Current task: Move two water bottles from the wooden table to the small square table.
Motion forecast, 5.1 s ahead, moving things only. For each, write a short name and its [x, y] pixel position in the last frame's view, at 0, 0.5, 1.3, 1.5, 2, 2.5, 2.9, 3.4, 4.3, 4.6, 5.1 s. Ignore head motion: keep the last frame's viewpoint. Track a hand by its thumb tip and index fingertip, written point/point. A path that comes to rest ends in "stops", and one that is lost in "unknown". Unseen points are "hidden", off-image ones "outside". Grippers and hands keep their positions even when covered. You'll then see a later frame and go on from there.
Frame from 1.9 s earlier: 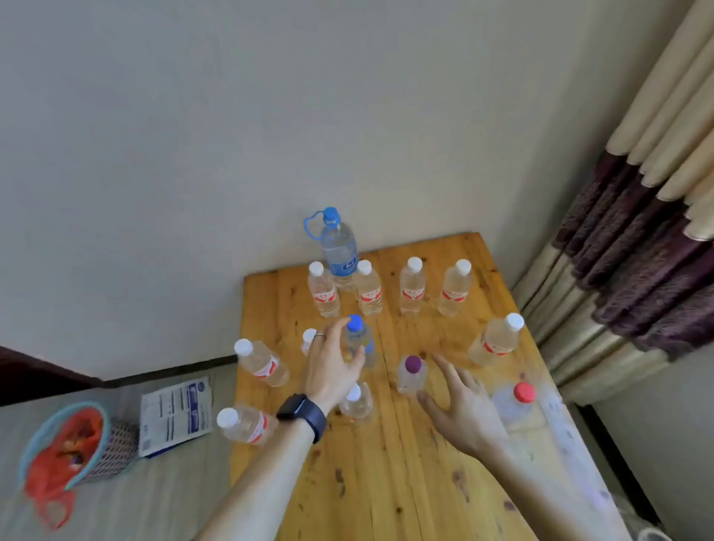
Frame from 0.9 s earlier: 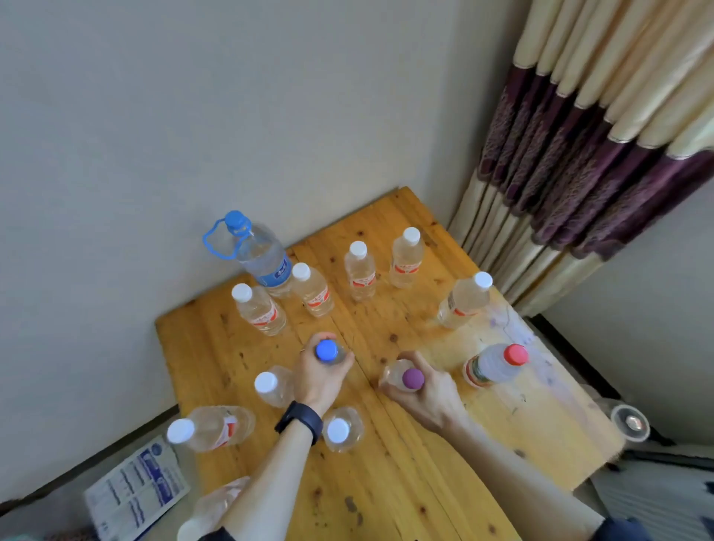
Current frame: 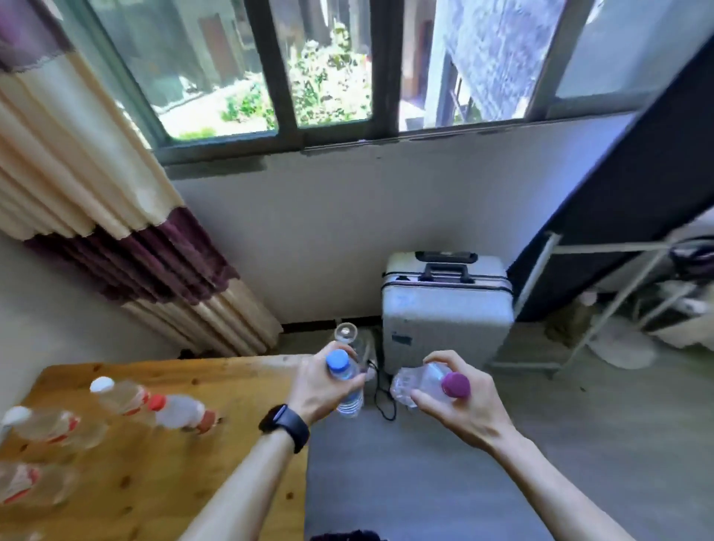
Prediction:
small blue-capped water bottle: [345, 383] outside outside outside outside hidden hidden hidden hidden outside outside
purple-capped clear bottle: [428, 384] outside outside hidden hidden hidden hidden hidden hidden hidden hidden
left hand: [367, 380]/[354, 364] outside outside outside unknown
right hand: [416, 400]/[427, 372] outside outside unknown

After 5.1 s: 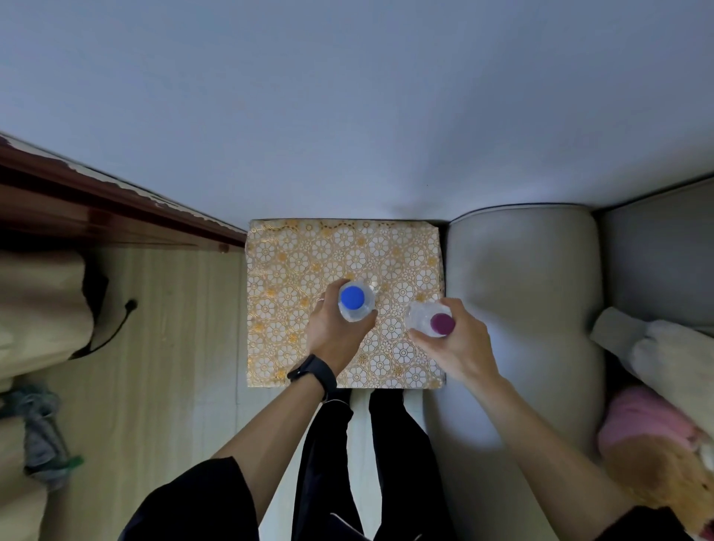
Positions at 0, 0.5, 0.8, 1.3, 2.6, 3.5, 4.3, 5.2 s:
small blue-capped water bottle: [356, 300] [401, 220] [399, 218] [401, 217] hidden hidden hidden hidden
purple-capped clear bottle: [432, 320] [435, 220] [440, 218] [440, 218] hidden hidden hidden hidden
left hand: [377, 309]/[351, 284] [411, 234]/[396, 206] [407, 238]/[379, 203] [383, 280]/[363, 251] unknown
right hand: [407, 333]/[435, 304] [412, 238]/[441, 208] [421, 242]/[451, 212] [433, 276]/[450, 251] unknown

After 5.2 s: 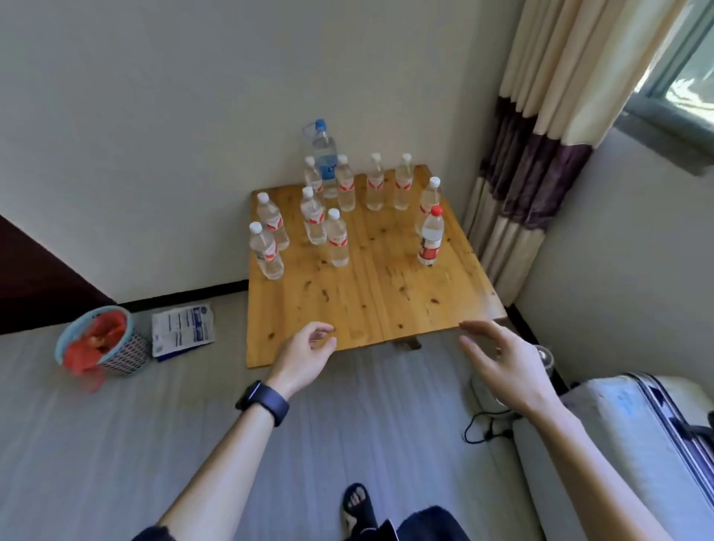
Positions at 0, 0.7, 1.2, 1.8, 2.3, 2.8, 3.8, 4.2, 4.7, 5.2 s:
white-capped water bottle with red label: [337, 238] [337, 238] [339, 242] [348, 251] [355, 266] [359, 276] [433, 264] [649, 452] hidden hidden
red-capped water bottle: [431, 235] [431, 235] [430, 237] [416, 249] [389, 266] [387, 274] [502, 300] outside hidden hidden
left hand: [334, 341]/[335, 334] [354, 199]/[341, 193] [350, 212]/[341, 214] [355, 223]/[347, 218] [366, 243]/[360, 233] [368, 252]/[357, 240] [446, 244]/[437, 236] [704, 468]/[677, 433] unknown
right hand: [462, 339]/[459, 327] [428, 196]/[434, 190] [426, 211]/[433, 205] [409, 218]/[418, 222] [381, 243]/[382, 237] [367, 248]/[380, 241] [487, 263]/[508, 256] [699, 536]/outside unknown

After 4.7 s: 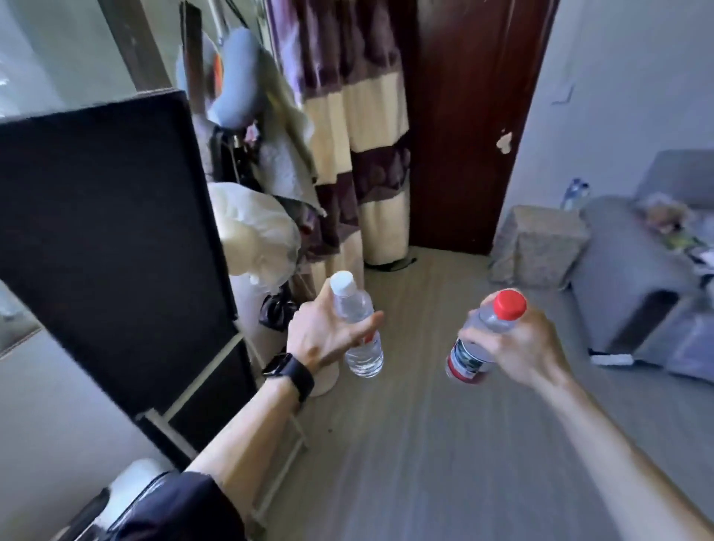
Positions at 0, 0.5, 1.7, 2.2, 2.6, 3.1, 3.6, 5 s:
white-capped water bottle with red label: [357, 326] [434, 215] [523, 132] [572, 126] [571, 135] [577, 156] [587, 161] [578, 198]
red-capped water bottle: [483, 337] [560, 244] [591, 159] [625, 151] [619, 158] [606, 189] [608, 197] [585, 233]
left hand: [382, 312]/[349, 293] [460, 200]/[429, 185] [539, 125]/[522, 124] [585, 121]/[570, 120] [578, 131]/[565, 135] [586, 157]/[575, 158] [594, 166]/[581, 167] [582, 202]/[573, 201]
right hand: [459, 333]/[478, 315] [542, 210]/[560, 216] [584, 130]/[597, 127] [621, 120]/[628, 126] [616, 127]/[622, 130] [605, 157]/[610, 158] [611, 168]/[615, 164] [586, 203]/[591, 205]

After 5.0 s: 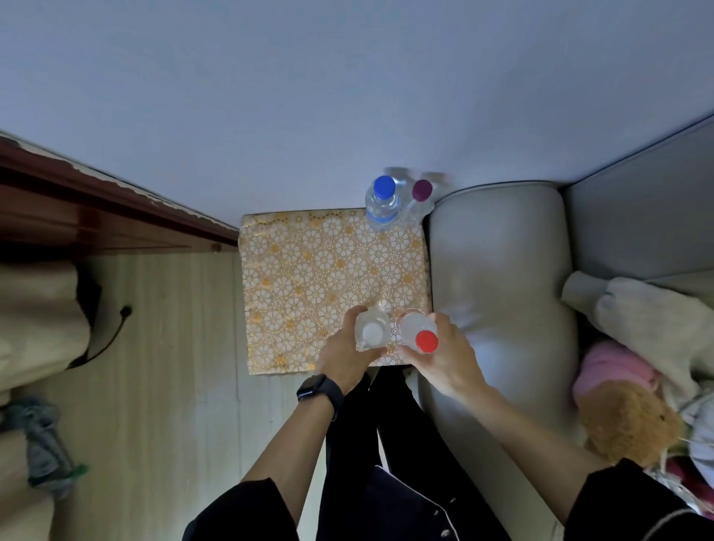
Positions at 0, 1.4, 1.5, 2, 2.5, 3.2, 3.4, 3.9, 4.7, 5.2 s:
white-capped water bottle with red label: [373, 330] [385, 233] [386, 233] [387, 230] [383, 268] hidden hidden hidden hidden hidden
red-capped water bottle: [418, 332] [420, 239] [420, 239] [419, 240] [417, 235] [417, 235] hidden hidden hidden hidden
left hand: [387, 346]/[366, 307] [396, 254]/[376, 214] [396, 252]/[376, 216] [390, 249]/[375, 220] [286, 162]/[274, 129] outside outside unknown
right hand: [399, 346]/[423, 315] [405, 250]/[420, 221] [404, 250]/[421, 223] [419, 267]/[432, 222] [514, 179]/[492, 161] outside unknown

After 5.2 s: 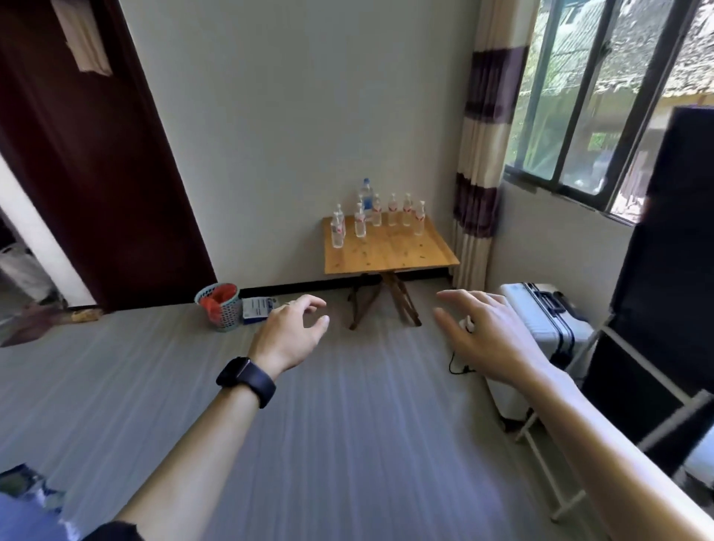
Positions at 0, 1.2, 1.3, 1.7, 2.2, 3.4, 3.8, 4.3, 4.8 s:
white-capped water bottle with red label: [337, 231] [337, 231] [337, 231] [337, 231] [336, 229] [340, 248] [350, 257] stops
white-capped water bottle with red label: [360, 221] [360, 221] [360, 221] [360, 221] [360, 221] [363, 221] [362, 234] [363, 239] [368, 238]
left hand: [327, 318]/[326, 308] [346, 222]/[344, 220] [347, 219]/[346, 218] [353, 210]/[352, 210] [342, 201]/[338, 200] [343, 215]/[341, 216] [350, 223]/[349, 224] [354, 229]/[352, 223] [354, 228]/[353, 223]
right hand: [437, 311]/[436, 294] [385, 214]/[385, 212] [382, 211]/[382, 210] [379, 203]/[379, 203] [366, 199]/[367, 199] [361, 207]/[364, 207] [359, 219]/[362, 220] [355, 226]/[360, 224] [361, 224]/[368, 222]

